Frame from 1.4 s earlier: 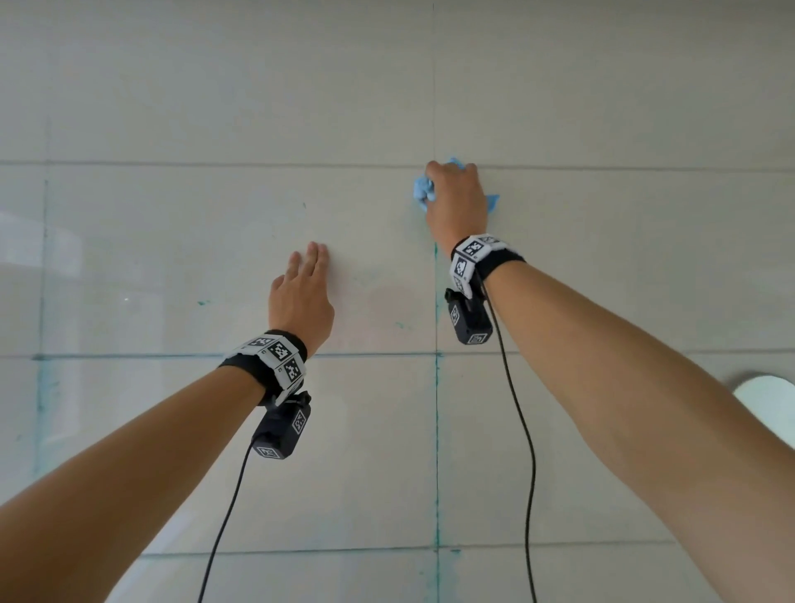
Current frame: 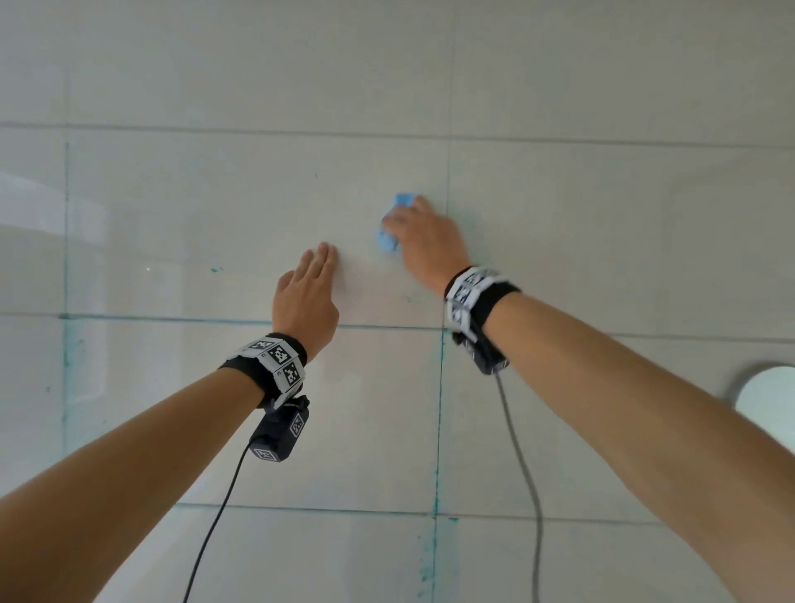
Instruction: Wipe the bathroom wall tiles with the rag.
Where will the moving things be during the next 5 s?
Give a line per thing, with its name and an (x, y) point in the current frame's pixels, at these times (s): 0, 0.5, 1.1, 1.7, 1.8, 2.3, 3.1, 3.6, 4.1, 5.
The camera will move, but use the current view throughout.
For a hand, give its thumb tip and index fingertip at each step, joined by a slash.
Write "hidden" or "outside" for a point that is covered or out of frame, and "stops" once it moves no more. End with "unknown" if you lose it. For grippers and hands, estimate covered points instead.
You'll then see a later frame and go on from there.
light blue rag: (395, 220) (443, 209) (457, 204) (424, 190) (398, 215) (442, 181) (491, 190) (465, 234) (444, 284) (455, 229)
left hand: (312, 301)/(328, 245) (346, 290)/(354, 233) (347, 287)/(363, 232) (311, 304)/(312, 248) (308, 306)/(313, 250) (303, 307)/(314, 251) (347, 301)/(360, 249) (347, 304)/(361, 250) (350, 307)/(364, 253) (341, 310)/(364, 256)
right hand: (411, 242)/(392, 238) (450, 232)/(434, 226) (468, 227)/(454, 221) (437, 212)/(420, 207) (411, 243)/(394, 237) (451, 203)/(438, 197) (499, 213)/(486, 202) (475, 256)/(455, 249) (459, 307)/(443, 301) (462, 256)/(442, 243)

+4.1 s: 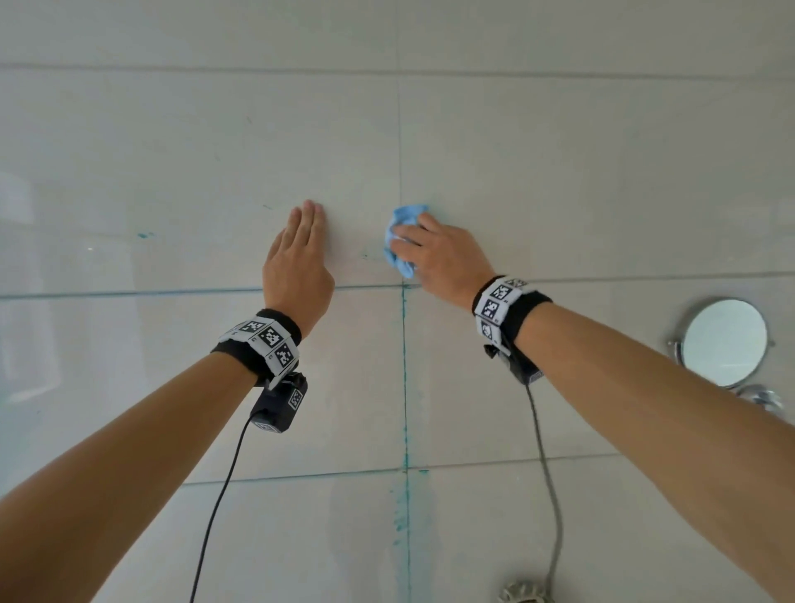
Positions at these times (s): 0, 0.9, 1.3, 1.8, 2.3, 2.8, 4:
light blue rag: (401, 237) (410, 177) (383, 211) (379, 249) (402, 116) (392, 206) (405, 213)
right hand: (419, 261)/(402, 256) (418, 206)/(396, 192) (400, 232)/(383, 230) (394, 269)/(377, 265) (418, 139)/(403, 137) (410, 230)/(391, 223) (418, 235)/(401, 232)

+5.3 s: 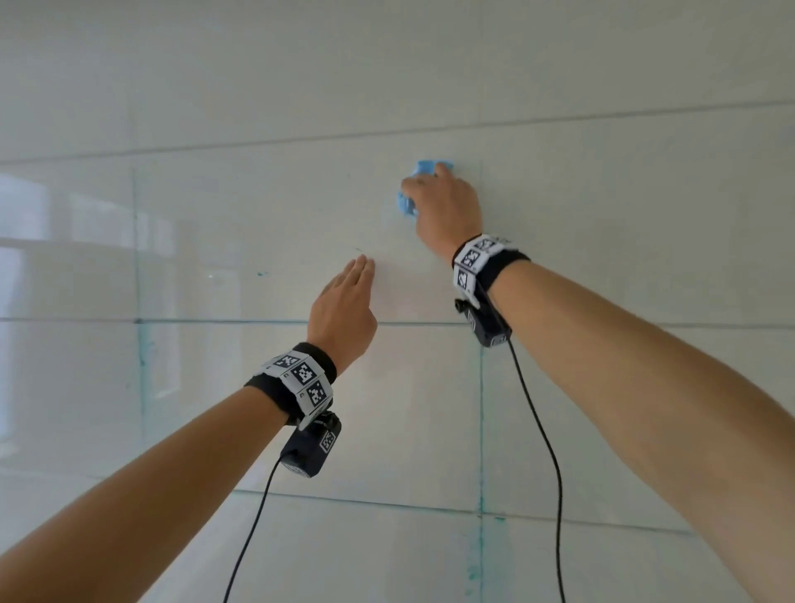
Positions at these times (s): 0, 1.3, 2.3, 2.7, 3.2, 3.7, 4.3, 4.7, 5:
light blue rag: (417, 185) (333, 266) (247, 264) (193, 286) (198, 218) (150, 183) (121, 187) (126, 167) (125, 202)
left hand: (349, 301)/(365, 250) (239, 310)/(248, 260) (173, 315)/(177, 266) (104, 329)/(110, 278) (80, 324)/(89, 277) (91, 281)/(87, 239) stops
right hand: (427, 208)/(411, 200) (342, 293)/(321, 275) (265, 284)/(246, 280) (200, 308)/(191, 300) (208, 231)/(198, 222) (158, 186)/(152, 185) (131, 199)/(121, 193) (136, 173)/(129, 170) (132, 212)/(127, 205)

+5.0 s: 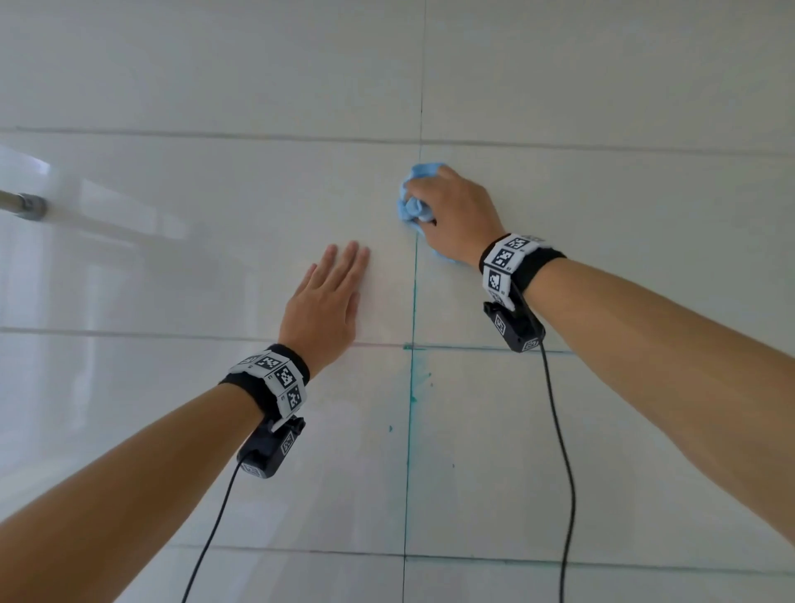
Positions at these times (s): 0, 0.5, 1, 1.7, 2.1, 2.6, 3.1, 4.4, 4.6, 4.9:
light blue rag: (416, 201) (428, 181) (430, 168) (419, 173) (413, 240) (419, 188) (424, 212) (421, 271) (418, 302) (439, 197)
right hand: (423, 214)/(414, 205) (431, 194)/(426, 185) (435, 180)/(430, 169) (432, 187)/(422, 174) (424, 251)/(413, 242) (428, 197)/(419, 189) (433, 218)/(423, 213) (433, 287)/(418, 275) (432, 322)/(414, 312) (451, 205)/(440, 200)

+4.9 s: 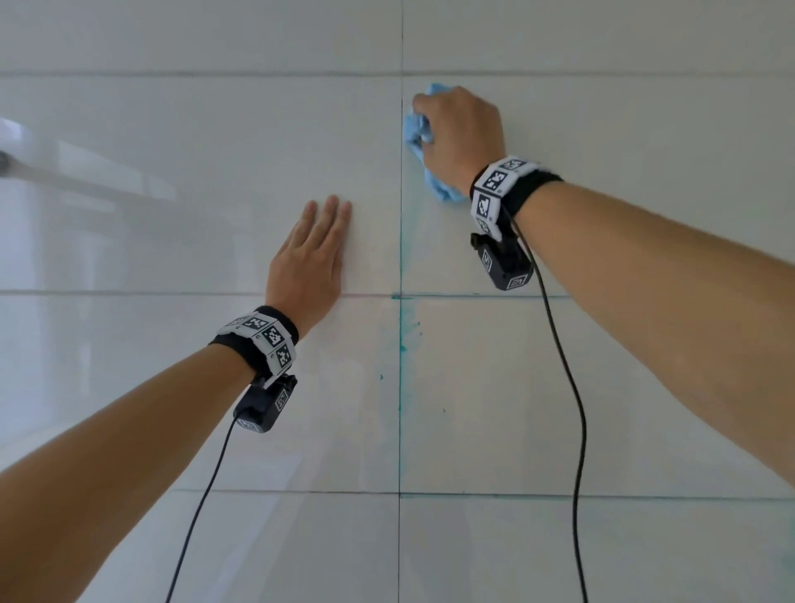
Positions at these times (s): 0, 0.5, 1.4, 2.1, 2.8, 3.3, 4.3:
light blue rag: (422, 134) (389, 261) (405, 267) (390, 290) (391, 302) (424, 207) outside
left hand: (334, 247)/(338, 205) (333, 249)/(338, 208) (332, 258)/(340, 213) (328, 262)/(339, 217) (329, 265)/(339, 219) (327, 267)/(339, 219) outside
right hand: (435, 143)/(423, 138) (402, 284)/(381, 270) (416, 269)/(397, 261) (396, 305)/(380, 301) (405, 320)/(382, 303) (424, 213)/(417, 203) outside

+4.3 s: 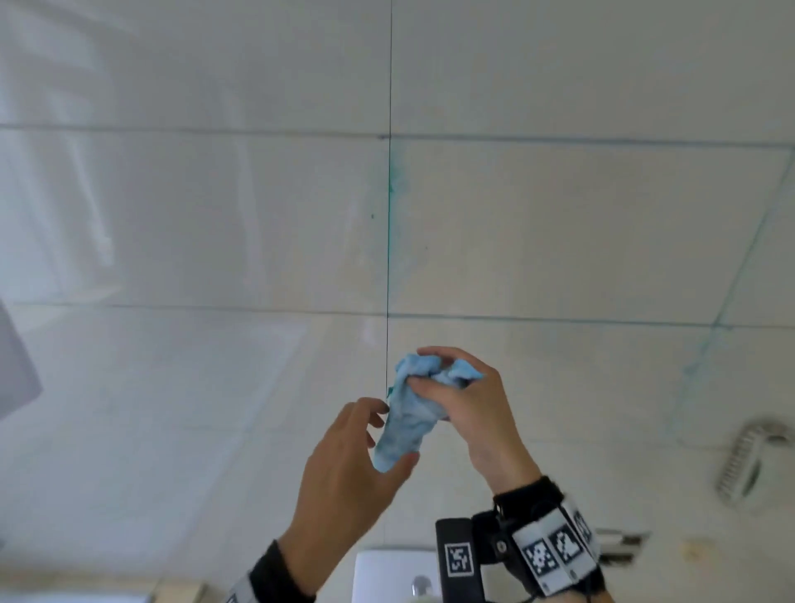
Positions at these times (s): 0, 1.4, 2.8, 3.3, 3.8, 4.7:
light blue rag: (416, 403) (415, 485) (431, 360) (396, 150) (395, 33) (388, 135)
left hand: (418, 458)/(392, 418) (392, 484)/(397, 474) (403, 357)/(407, 340) (357, 223)/(336, 151) (342, 190)/(332, 76) (342, 190)/(326, 80)
right hand: (414, 374)/(419, 358) (419, 483)/(423, 453) (440, 345)/(431, 336) (385, 156)/(397, 135) (391, 86)/(375, 45) (383, 156)/(383, 139)

